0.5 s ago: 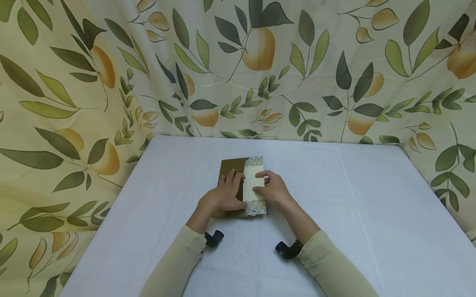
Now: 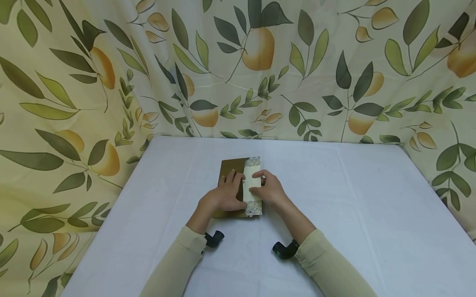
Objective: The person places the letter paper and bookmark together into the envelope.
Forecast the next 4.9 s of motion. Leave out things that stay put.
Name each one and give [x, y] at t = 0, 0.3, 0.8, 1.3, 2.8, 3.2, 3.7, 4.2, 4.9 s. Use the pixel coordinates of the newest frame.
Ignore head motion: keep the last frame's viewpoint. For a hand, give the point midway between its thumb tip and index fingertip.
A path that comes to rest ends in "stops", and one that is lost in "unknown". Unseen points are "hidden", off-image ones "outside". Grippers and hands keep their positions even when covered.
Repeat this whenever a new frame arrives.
right hand: [260, 183] [258, 184] [255, 183] [262, 184] [254, 184] [254, 187] [251, 185] [254, 186] [274, 186]

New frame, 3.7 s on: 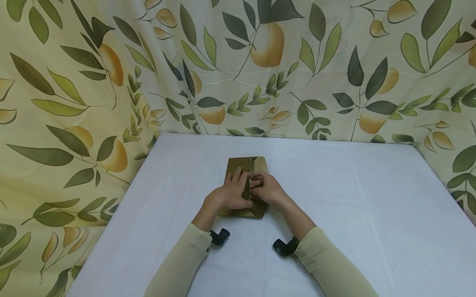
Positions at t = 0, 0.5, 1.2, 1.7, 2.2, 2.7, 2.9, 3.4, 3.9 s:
left hand: [260, 188] [262, 189] [262, 190] [261, 192] [257, 190] [252, 192] stops
right hand: [258, 184] [261, 184] [281, 185] [281, 186] [280, 185] [270, 179] [264, 181] [257, 187] [260, 190]

